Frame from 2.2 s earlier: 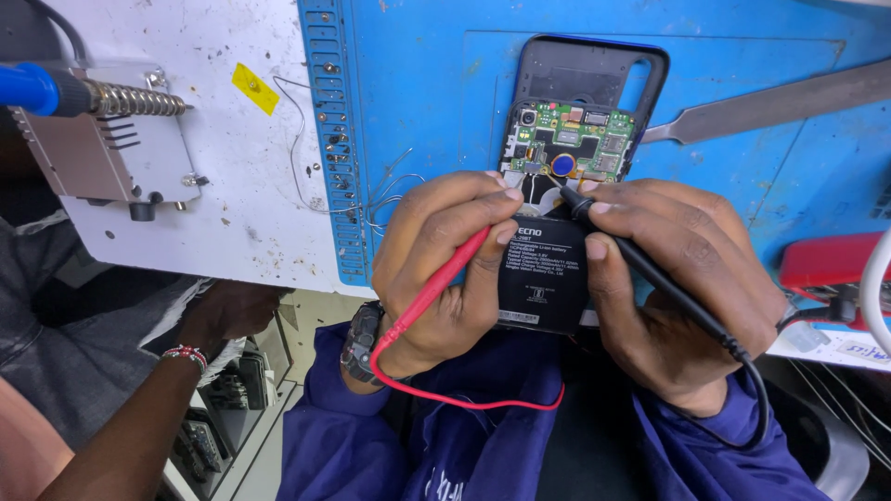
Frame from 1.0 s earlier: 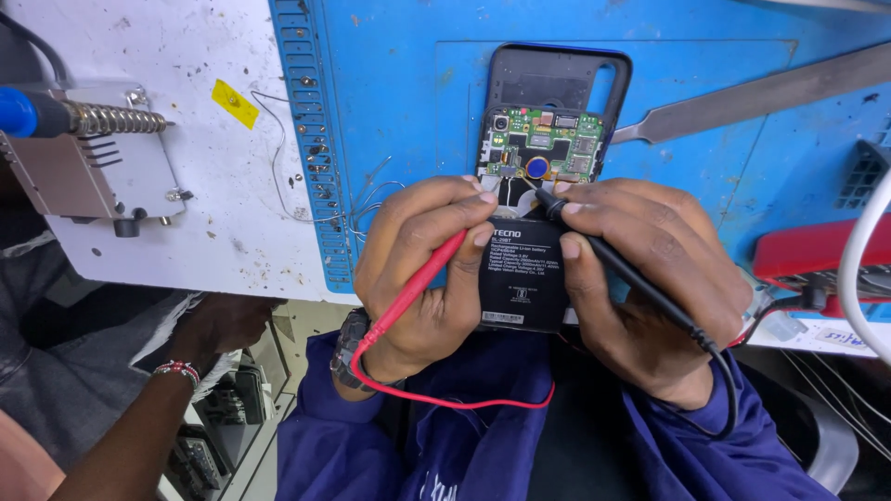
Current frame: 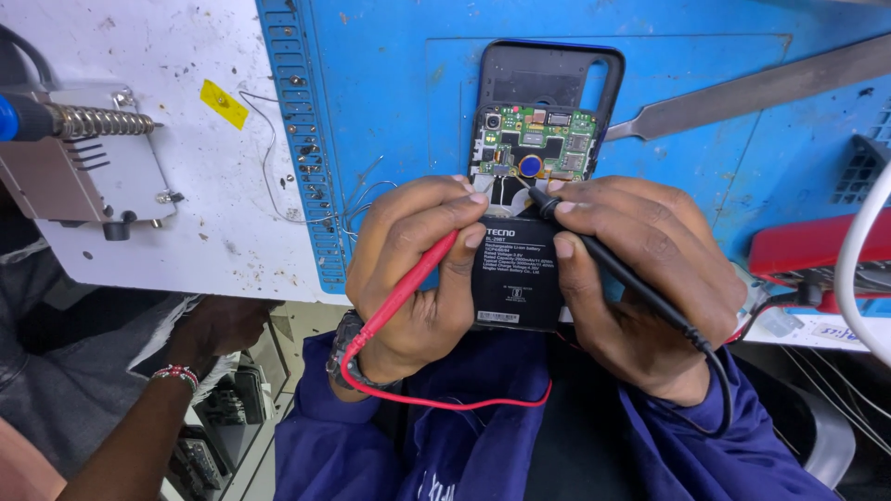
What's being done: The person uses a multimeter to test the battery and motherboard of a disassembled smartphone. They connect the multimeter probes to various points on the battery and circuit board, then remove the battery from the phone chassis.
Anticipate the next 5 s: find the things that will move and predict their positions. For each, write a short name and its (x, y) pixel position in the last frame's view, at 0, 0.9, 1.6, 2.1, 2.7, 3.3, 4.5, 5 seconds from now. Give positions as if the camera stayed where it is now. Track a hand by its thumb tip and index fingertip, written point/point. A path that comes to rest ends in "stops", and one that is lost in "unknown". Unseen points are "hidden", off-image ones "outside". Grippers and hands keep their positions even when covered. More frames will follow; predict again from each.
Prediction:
red multimeter probe: (411, 281) (415, 283) (424, 367) (469, 412) (432, 388) (447, 388) stops
black multimeter probe: (608, 260) (609, 260) (654, 296) (662, 297) (653, 299) (652, 301) (645, 298) (644, 289)
left hand: (468, 228)/(477, 206) (474, 224)/(483, 205) (454, 304)/(473, 262) (494, 400)/(506, 384) (480, 362)/(464, 347) (487, 367)/(465, 386) stops
right hand: (567, 232)/(563, 214) (569, 230)/(566, 214) (617, 286)/(620, 247) (632, 280)/(641, 249) (634, 298)/(646, 269) (626, 291)/(639, 272) (624, 293)/(655, 277) (630, 309)/(669, 274)

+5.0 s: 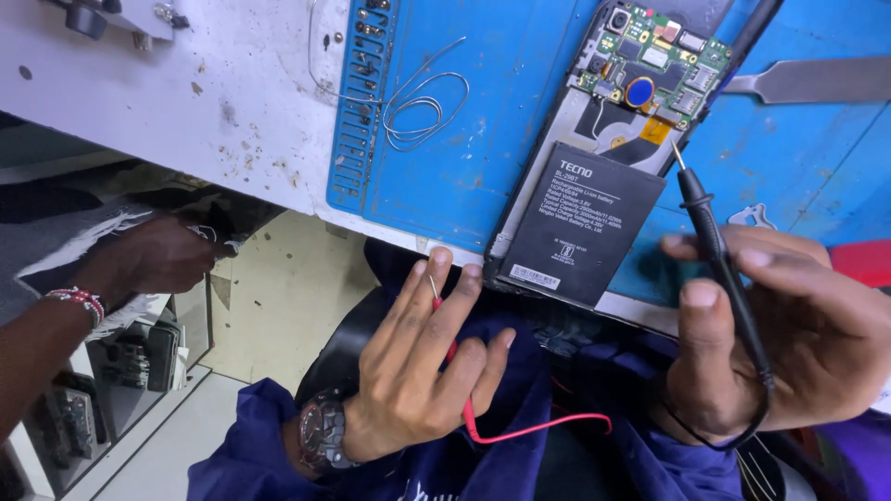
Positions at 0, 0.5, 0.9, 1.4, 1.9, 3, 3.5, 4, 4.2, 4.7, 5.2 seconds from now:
red multimeter probe: (452, 352) (456, 351) (452, 391) (622, 473) (796, 438) (756, 378) (736, 367) (691, 375) (697, 375) (705, 392) (719, 417)
black multimeter probe: (723, 267) (668, 224) (748, 243) (681, 424) (848, 301) (712, 221) (691, 219) (719, 235) (718, 235) (697, 246) (716, 252)
left hand: (509, 333)/(467, 360) (513, 327)/(471, 354) (517, 404)/(490, 349) outside (650, 401)/(594, 356) (557, 299)/(522, 227) (560, 295)/(524, 227) (558, 305)/(526, 227) (552, 295)/(525, 231) (550, 289)/(520, 230) (542, 283)/(525, 233)
right hand: (703, 286)/(757, 255) (664, 264)/(685, 208) (751, 298)/(759, 251) (647, 466)/(617, 441) (707, 359)/(735, 365) (729, 255)/(734, 217) (704, 244)/(700, 214) (666, 263)/(682, 260) (679, 259)/(686, 267) (681, 283)/(707, 293) (702, 297)/(687, 286)

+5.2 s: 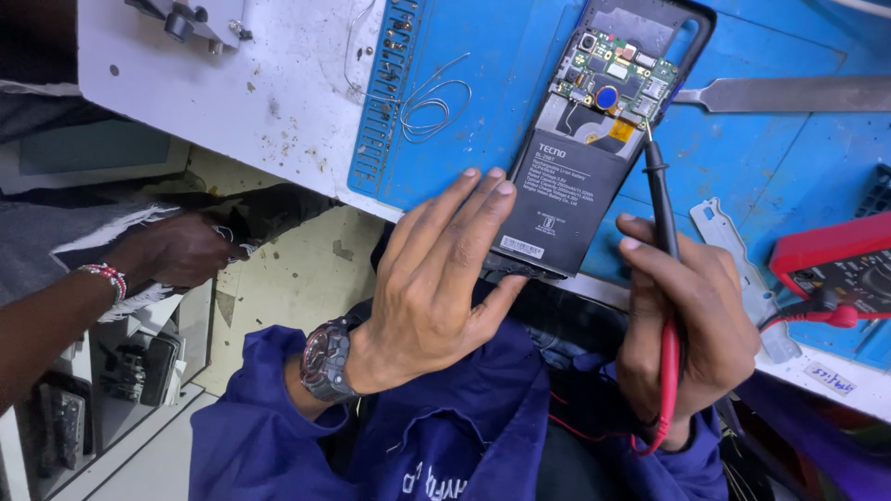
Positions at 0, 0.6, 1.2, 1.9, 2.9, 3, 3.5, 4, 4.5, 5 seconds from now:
red multimeter probe: (670, 359) (578, 334) (622, 349) (681, 375) (680, 373) (679, 371) (678, 373) stops
black multimeter probe: (663, 216) (622, 235) (629, 232) (680, 252) (678, 248) (676, 247) (676, 253) stops
left hand: (522, 251)/(504, 194) (519, 258)/(508, 206) (506, 254)/(492, 197) (592, 268)/(529, 171) (586, 295)/(548, 240) (587, 299)/(549, 244) (599, 323)/(553, 267) (602, 324)/(552, 266) (601, 325)/(551, 267) (591, 316)/(548, 272)
right hand: (653, 255)/(641, 247) (583, 268)/(592, 263) (608, 266)/(601, 274) (649, 284)/(657, 300) (643, 284)/(646, 287) (641, 283)/(645, 285) (638, 291)/(650, 293) (634, 297)/(646, 302) stops

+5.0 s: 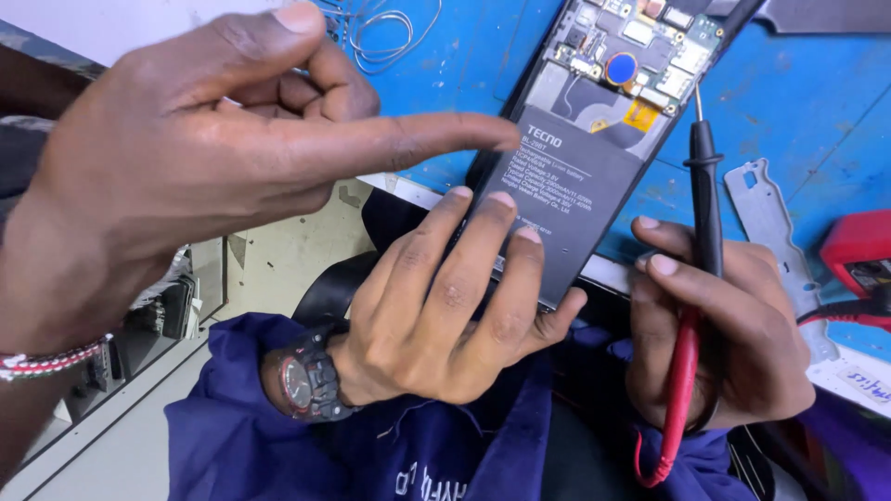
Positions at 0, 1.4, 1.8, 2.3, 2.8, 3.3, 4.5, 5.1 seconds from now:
red multimeter probe: (684, 373) (762, 461) outside outside outside outside outside outside
black multimeter probe: (707, 223) (525, 426) (637, 491) (736, 493) outside outside outside outside
black Tecno phone battery: (554, 206) (554, 206) (554, 206) (540, 199) (468, 122) (492, 126) (476, 104) (475, 99)
left hand: (582, 299)/(532, 237) (587, 449)/(552, 396) outside outside outside outside outside outside
right hand: (644, 268)/(665, 275) (728, 359)/(750, 360) outside outside/(722, 466) outside outside outside outside

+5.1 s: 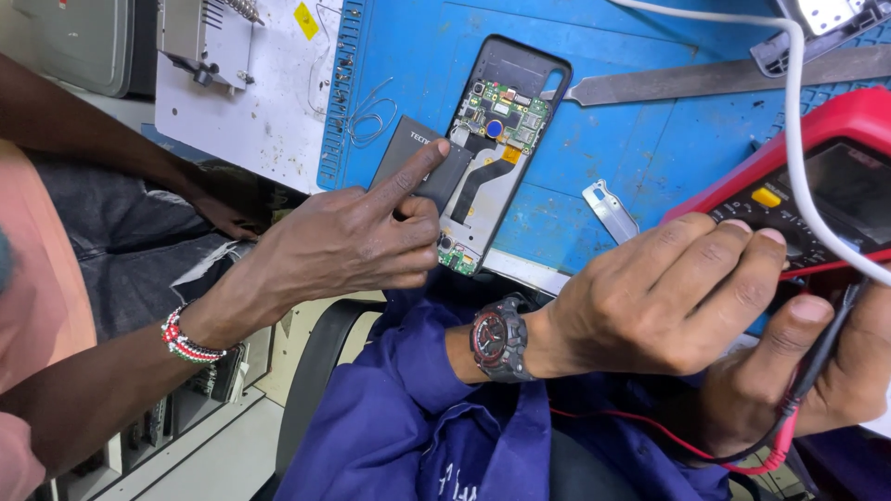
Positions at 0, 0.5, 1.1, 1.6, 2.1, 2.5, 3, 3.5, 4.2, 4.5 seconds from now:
red multimeter probe: (789, 411) (792, 413) (791, 414) (793, 417) (798, 422) (799, 425) (789, 476) (589, 472) (637, 415) (677, 436)
black multimeter probe: (819, 355) (825, 351) (821, 352) (824, 351) (828, 356) (832, 357) (838, 434) (587, 477) (443, 368) hidden
black Tecno phone battery: (422, 167) (422, 165) (421, 178) (461, 204) (472, 205) (463, 203) (442, 193) (435, 183) (486, 203) (502, 212)
left hand: (772, 246)/(771, 244) (773, 250)/(774, 244) (771, 250)/(772, 243) (775, 253)/(778, 244) (475, 249)/(481, 267) (471, 256)/(491, 277) (457, 259)/(490, 275) (389, 214)/(495, 261) (453, 272)/(456, 235) (480, 232)/(505, 239)
right hand: (828, 295)/(871, 251) (827, 296)/(881, 249) (802, 292)/(809, 323) (860, 281)/outside (818, 283)/(829, 310) (817, 326)/(826, 326) (793, 401)/outside (597, 397)/(578, 335) (613, 346)/(649, 300) (656, 397)/(646, 313)

